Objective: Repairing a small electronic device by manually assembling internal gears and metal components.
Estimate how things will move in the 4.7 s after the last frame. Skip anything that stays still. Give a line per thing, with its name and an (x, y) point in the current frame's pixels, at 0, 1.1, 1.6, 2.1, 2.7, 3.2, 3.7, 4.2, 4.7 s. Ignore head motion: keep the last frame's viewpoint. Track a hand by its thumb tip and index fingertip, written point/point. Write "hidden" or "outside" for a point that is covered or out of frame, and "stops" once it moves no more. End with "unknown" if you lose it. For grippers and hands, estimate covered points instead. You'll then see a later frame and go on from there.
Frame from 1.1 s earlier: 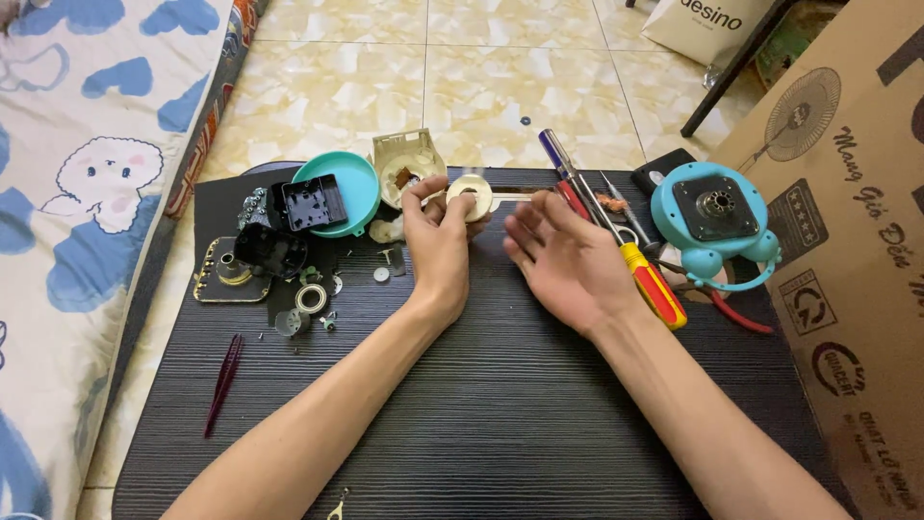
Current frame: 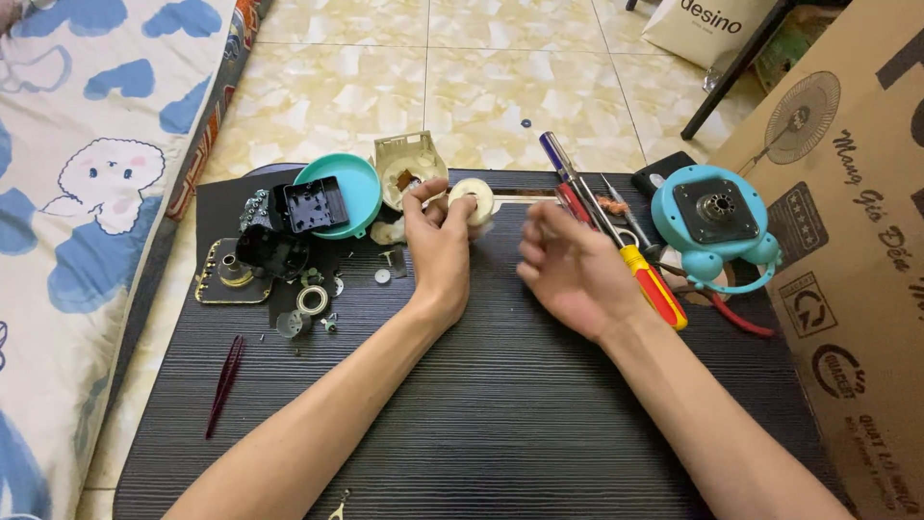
right hand: (548, 200)/(531, 206) (522, 216)/(504, 217) (568, 186)/(555, 180) (495, 237)/(510, 251) (567, 178)/(552, 181) (528, 211)/(527, 224) (565, 182)/(549, 191) (510, 235)/(511, 248) (574, 177)/(561, 179)

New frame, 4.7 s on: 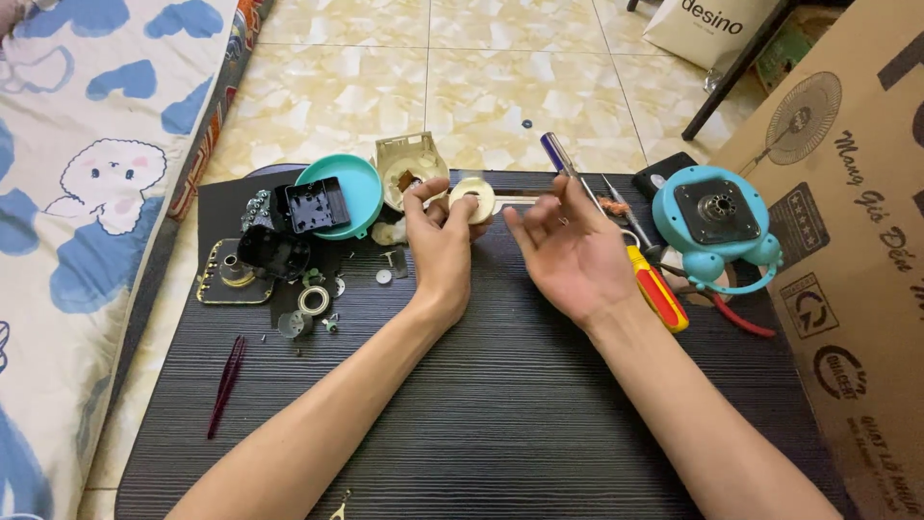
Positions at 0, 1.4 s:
right hand: (575, 177)/(562, 179) (491, 257)/(485, 266)

